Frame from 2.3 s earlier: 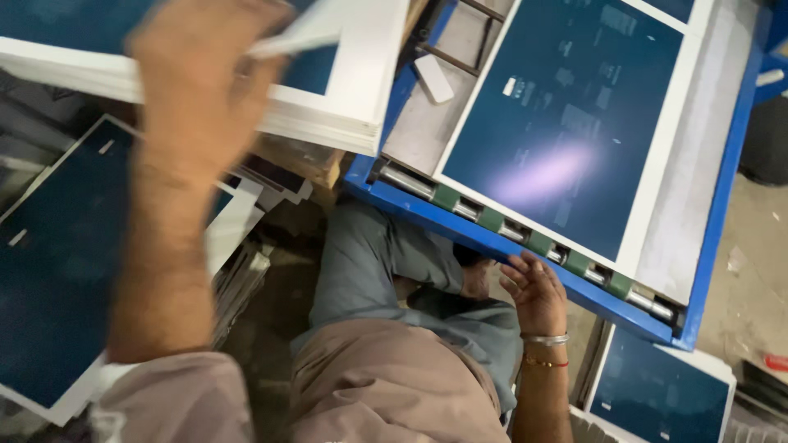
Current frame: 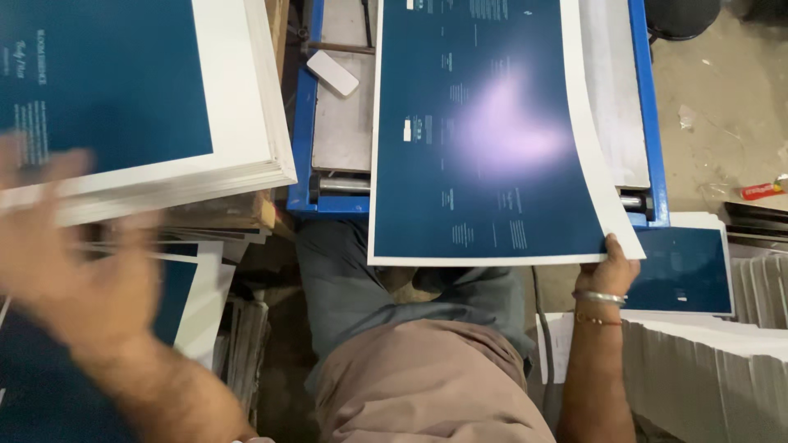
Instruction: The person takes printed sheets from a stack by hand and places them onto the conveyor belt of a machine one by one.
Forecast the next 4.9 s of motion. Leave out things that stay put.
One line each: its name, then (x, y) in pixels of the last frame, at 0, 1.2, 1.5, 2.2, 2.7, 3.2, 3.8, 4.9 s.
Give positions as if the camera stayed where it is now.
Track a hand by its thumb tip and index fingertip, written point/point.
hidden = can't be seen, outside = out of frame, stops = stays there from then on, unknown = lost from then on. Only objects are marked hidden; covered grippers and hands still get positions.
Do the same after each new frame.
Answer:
teal printed sheet: (486, 123) (550, 62) (550, 62) (550, 62) (550, 62) (550, 62) hidden hidden
teal printed sheet: (111, 80) (86, 26) (108, 21) (161, 30) (306, 102) (517, 114) (528, 67) (501, 80)
teal printed sheet: hidden hidden hidden (265, 163) (242, 112) (214, 49) (237, 66) (164, 167)
right hand: (610, 235)/(613, 226) (474, 281)/(466, 280) (468, 282)/(461, 281) (486, 273)/(474, 264) (496, 218)/(480, 199) (599, 227)/(606, 219) (582, 169)/(579, 170) (499, 265)/(489, 260)

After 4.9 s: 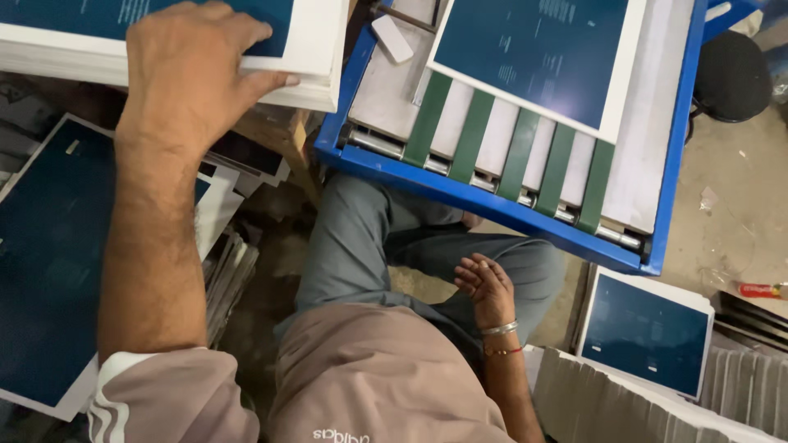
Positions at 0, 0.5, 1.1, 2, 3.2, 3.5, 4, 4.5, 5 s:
teal printed sheet: (135, 22) outside (442, 103) (530, 68) outside outside outside outside hidden
teal printed sheet: hidden (272, 34) (272, 34) outside outside (301, 19) (510, 82) (513, 106) (537, 64)
left hand: (282, 81)/(255, 37) (262, 14)/(261, 9) (362, 179)/(336, 122) (252, 81)/(238, 64) (359, 117)/(358, 87) (425, 203)/(414, 143) (271, 93)/(258, 41) (265, 82)/(253, 35) (269, 88)/(254, 41)
right hand: (485, 265)/(477, 258) (492, 249)/(479, 238) (579, 202)/(589, 191) (592, 203)/(590, 200) (491, 199)/(474, 177) (516, 170)/(511, 153) (607, 221)/(615, 215) (588, 283)/(598, 275) (588, 221)/(592, 216)

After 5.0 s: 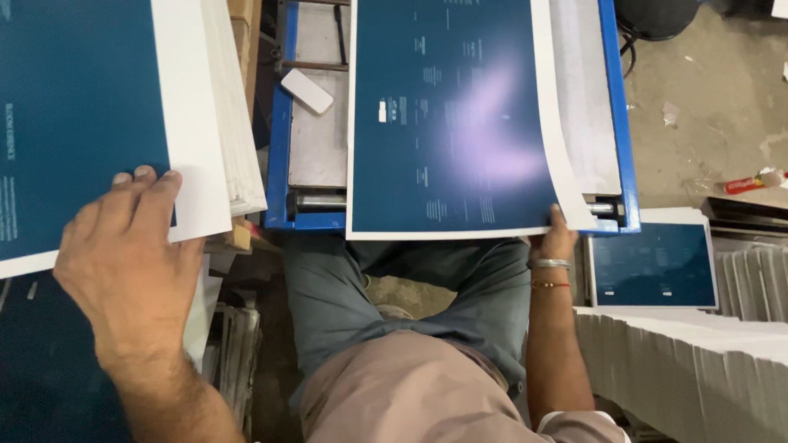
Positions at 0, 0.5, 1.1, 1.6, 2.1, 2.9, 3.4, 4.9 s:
teal printed sheet: (453, 105) (467, 62) (467, 62) (467, 62) (467, 62) (467, 62) hidden hidden
teal printed sheet: (86, 117) (113, 73) (158, 113) (348, 144) (449, 118) (444, 129) (443, 94) (474, 35)
teal printed sheet: hidden hidden hidden outside (22, 167) (58, 137) (61, 128) (317, 157)
left hand: (198, 214)/(167, 182) (138, 222)/(114, 187) (256, 203)/(242, 167) (314, 278)/(279, 228) (184, 220)/(162, 192) (214, 223)/(160, 195) (204, 220)/(159, 201) (307, 258)/(270, 206)
right hand: (554, 207)/(556, 200) (527, 228)/(517, 224) (444, 231)/(422, 215) (515, 192)/(516, 175) (571, 215)/(575, 208) (571, 236)/(578, 226) (552, 213)/(542, 211) (521, 185)/(531, 168)

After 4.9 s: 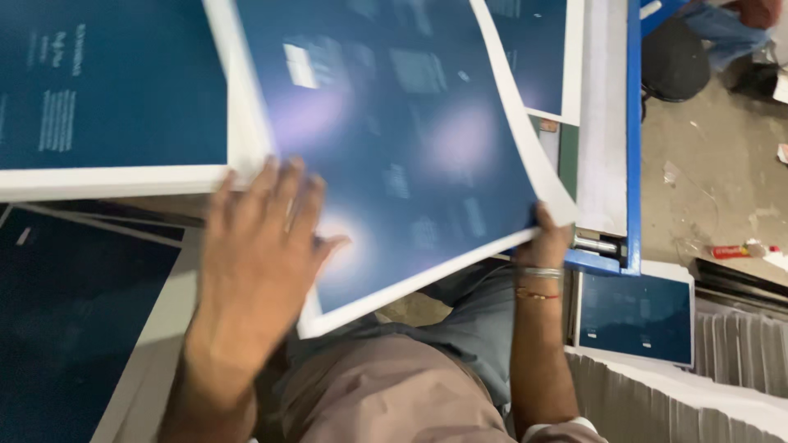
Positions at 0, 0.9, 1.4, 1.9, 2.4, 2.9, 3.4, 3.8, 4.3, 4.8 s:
teal printed sheet: (388, 135) (505, 171) (493, 161) (499, 119) (499, 119) (499, 119) (499, 119) (499, 119) (499, 119) hidden
teal printed sheet: (108, 84) (137, 74) (108, 104) (80, 96) (56, 66) (253, 152) (469, 114) (489, 158) (497, 168) (489, 135)
teal printed sheet: hidden hidden hidden hidden hidden outside (79, 81) (91, 83) (109, 75) (87, 83)
left hand: (343, 237)/(316, 179) (230, 156)/(209, 122) (242, 163)/(218, 129) (246, 175)/(223, 131) (198, 171)/(179, 117) (441, 254)/(443, 200) (240, 176)/(198, 122) (219, 176)/(198, 134) (218, 170)/(196, 136) (223, 170)/(197, 140)
right hand: (538, 203)/(548, 188) (567, 290)/(573, 283) (557, 243)/(559, 234) (489, 270)/(480, 265) (465, 258)/(453, 252) (472, 200)/(458, 182) (564, 218)/(576, 208) (569, 273)/(578, 267) (567, 273)/(574, 266) (549, 245)/(539, 241)

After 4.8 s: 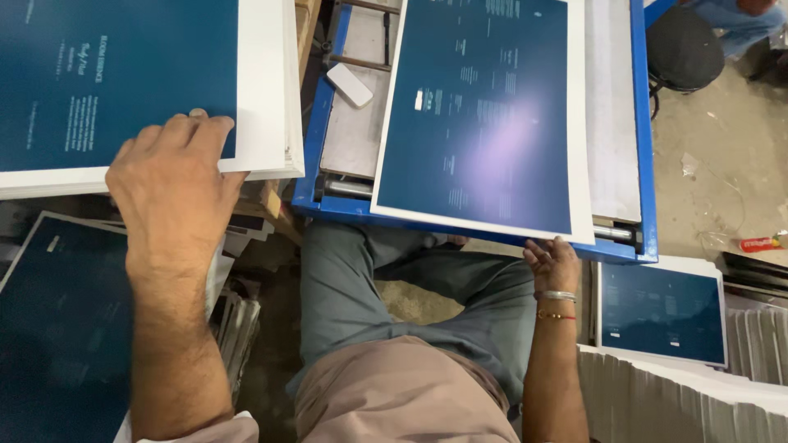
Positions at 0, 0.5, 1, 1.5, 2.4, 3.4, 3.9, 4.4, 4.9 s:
teal printed sheet: (483, 111) (491, 72) (491, 72) (491, 72) (491, 72) hidden hidden hidden hidden
teal printed sheet: (123, 76) (126, 62) (130, 62) (321, 135) (473, 153) (473, 80) stops
teal printed sheet: hidden hidden hidden (58, 92) (135, 76) (125, 77) (190, 108) (410, 143) (492, 137)
left hand: (240, 155)/(217, 127) (228, 146)/(212, 106) (250, 111)/(252, 92) (384, 249)/(368, 191) (223, 154)/(198, 115) (226, 167)/(205, 113) (354, 183)/(349, 151) (351, 237)/(326, 181) (231, 154)/(214, 123)
right hand: (559, 237)/(549, 233) (532, 247)/(520, 242) (509, 218)/(490, 207) (526, 195)/(533, 176) (575, 299)/(583, 290) (520, 248)/(507, 244) (475, 224)/(455, 203) (550, 211)/(557, 194) (591, 259)/(597, 251)

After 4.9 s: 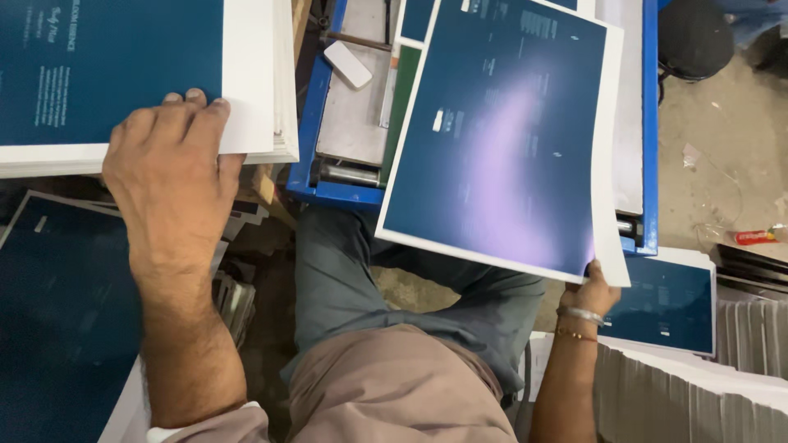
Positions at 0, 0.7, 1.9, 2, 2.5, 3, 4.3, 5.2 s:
teal printed sheet: (505, 133) (489, 150) (508, 76) (508, 76) (508, 76) (508, 76) hidden hidden
teal printed sheet: (113, 68) (139, 60) (131, 45) (133, 43) outside (379, 143) (485, 115) (450, 73)
teal printed sheet: hidden hidden hidden hidden (168, 79) hidden (124, 54) (35, 83)
left hand: (233, 144)/(216, 111) (266, 158)/(219, 112) (261, 146)/(215, 105) (256, 147)/(213, 107) (123, 89)/(107, 65) (465, 267)/(469, 218) (204, 142)/(183, 112) (172, 82)/(167, 57)
right hand: (596, 260)/(602, 252) (593, 287)/(601, 278) (408, 288)/(411, 282) (410, 284)/(410, 279) (421, 272)/(419, 270) (494, 220)/(485, 204) (588, 235)/(590, 225) (521, 222)/(506, 214)

